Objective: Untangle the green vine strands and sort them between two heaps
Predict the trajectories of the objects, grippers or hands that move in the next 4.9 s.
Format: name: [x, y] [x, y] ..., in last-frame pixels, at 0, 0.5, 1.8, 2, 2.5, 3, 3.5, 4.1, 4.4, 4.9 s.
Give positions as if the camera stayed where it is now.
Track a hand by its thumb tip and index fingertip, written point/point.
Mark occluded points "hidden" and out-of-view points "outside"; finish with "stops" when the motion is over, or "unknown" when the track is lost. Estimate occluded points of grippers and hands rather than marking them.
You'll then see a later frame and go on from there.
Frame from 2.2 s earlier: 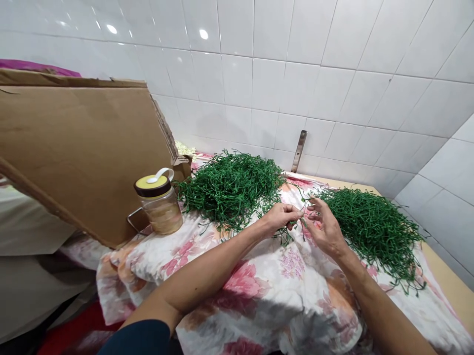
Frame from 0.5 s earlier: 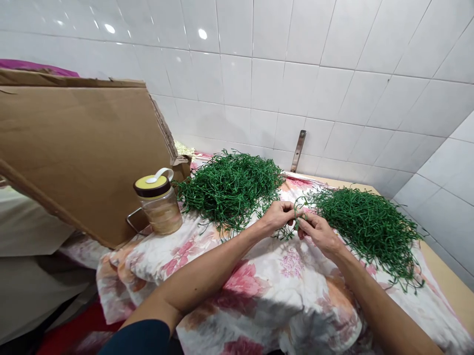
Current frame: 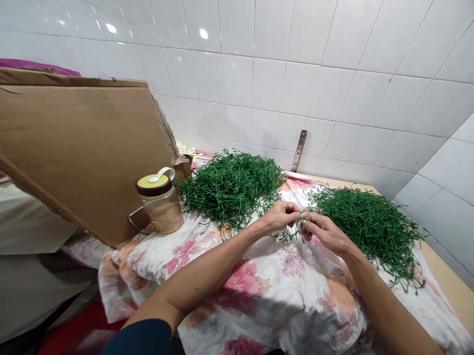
small bunch of green vine strands: [295, 225] [293, 225] [295, 220] [293, 220] [300, 221] [301, 223] [303, 227] [299, 221] [293, 219] [281, 209]
left hand: [310, 216]/[301, 221] [304, 211]/[297, 216] [305, 209]/[300, 213] [308, 211]/[299, 216] [302, 211]/[302, 213] [301, 212]/[305, 212] [298, 218]/[304, 219] [304, 211]/[300, 215] [301, 209]/[296, 215] [288, 197]/[285, 202]
right hand: [302, 223]/[302, 232] [299, 220]/[301, 233] [302, 215]/[301, 220] [306, 213]/[305, 215] [298, 217]/[305, 225] [299, 218]/[302, 225] [299, 219]/[300, 226] [298, 218]/[302, 230] unknown

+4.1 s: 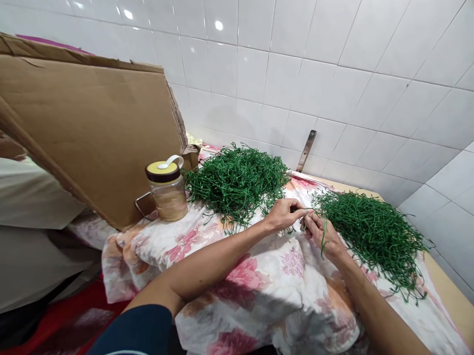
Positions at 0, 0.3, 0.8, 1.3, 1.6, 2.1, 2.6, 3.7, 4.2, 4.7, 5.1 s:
small bunch of green vine strands: [304, 221] [297, 218] [285, 207] [285, 208] [293, 212] [302, 216] [302, 220] [301, 221] [299, 222] [295, 218] [296, 218]
left hand: [309, 211]/[305, 215] [306, 209]/[300, 215] [294, 196]/[290, 200] [295, 192]/[292, 201] [300, 198]/[295, 204] [311, 209]/[305, 211] [310, 209]/[306, 214] [313, 217]/[307, 218] [313, 217]/[304, 220] [310, 208]/[301, 211] [311, 208]/[303, 212]

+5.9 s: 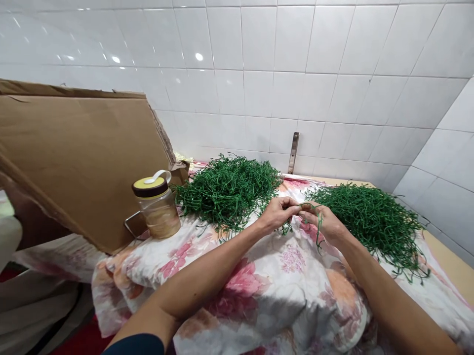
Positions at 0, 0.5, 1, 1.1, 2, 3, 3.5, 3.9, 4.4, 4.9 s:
small bunch of green vine strands: [296, 216] [297, 217] [295, 216] [295, 217] [295, 221] [289, 223] [289, 220] [294, 220] stops
right hand: [299, 212]/[297, 212] [298, 217]/[301, 220] [294, 215]/[297, 220] [294, 215]/[297, 221] [294, 217]/[297, 223] [295, 220]/[298, 230] [299, 210]/[298, 216] [299, 215]/[301, 220] [298, 218]/[303, 223] [298, 211]/[300, 224]

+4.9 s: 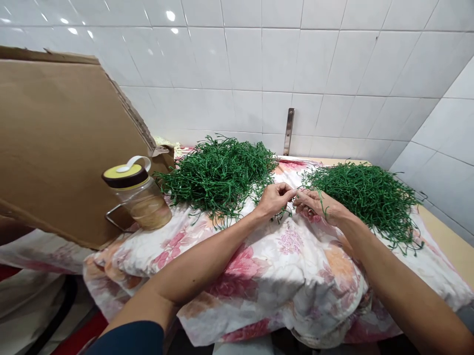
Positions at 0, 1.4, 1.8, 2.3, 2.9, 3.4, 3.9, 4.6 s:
small bunch of green vine strands: [290, 204] [283, 201] [284, 203] [284, 201] [284, 201] [279, 198] [284, 200] [291, 203]
left hand: [297, 191]/[292, 198] [290, 187]/[287, 192] [293, 190]/[290, 194] [292, 187]/[289, 192] [293, 188]/[289, 193] [285, 185]/[283, 189] [297, 187]/[291, 192] [298, 192]/[293, 193]
right hand: [295, 194]/[297, 207] [296, 199]/[291, 199] [293, 198]/[290, 193] [293, 196]/[295, 199] [294, 202]/[292, 205] [283, 215]/[285, 222] [304, 187]/[304, 194] [291, 199]/[296, 207]

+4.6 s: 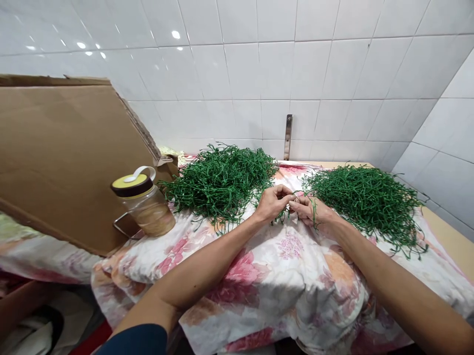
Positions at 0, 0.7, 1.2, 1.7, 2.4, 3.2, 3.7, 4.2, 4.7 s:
small bunch of green vine strands: [290, 207] [291, 208] [288, 206] [279, 196] [284, 202] [285, 203] [285, 198] [289, 205] [284, 206]
left hand: [296, 197]/[292, 198] [294, 198]/[295, 199] [294, 194]/[291, 196] [285, 182]/[280, 186] [292, 184]/[287, 191] [295, 187]/[290, 191] [286, 185]/[276, 197] [300, 193]/[291, 202] [290, 182]/[290, 191]
right hand: [289, 203]/[295, 212] [289, 208]/[294, 208] [288, 204]/[298, 212] [289, 208]/[295, 216] [361, 161]/[371, 152] [289, 205]/[292, 213] [297, 202]/[296, 205] [293, 202]/[291, 201] [289, 206]/[295, 214]

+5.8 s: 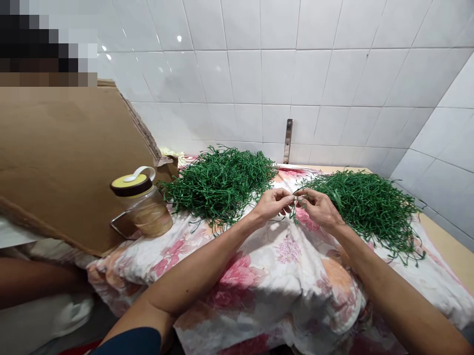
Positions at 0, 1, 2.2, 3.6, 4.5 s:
small bunch of green vine strands: [293, 206] [289, 210] [290, 209] [295, 217] [284, 207]
left hand: [298, 197]/[293, 202] [290, 199]/[287, 205] [295, 201]/[291, 205] [293, 206]/[287, 215] [297, 197]/[290, 204]
right hand: [296, 199]/[293, 198] [291, 205]/[292, 208] [297, 200]/[298, 202] [297, 209]/[296, 211] [332, 183]/[326, 176]

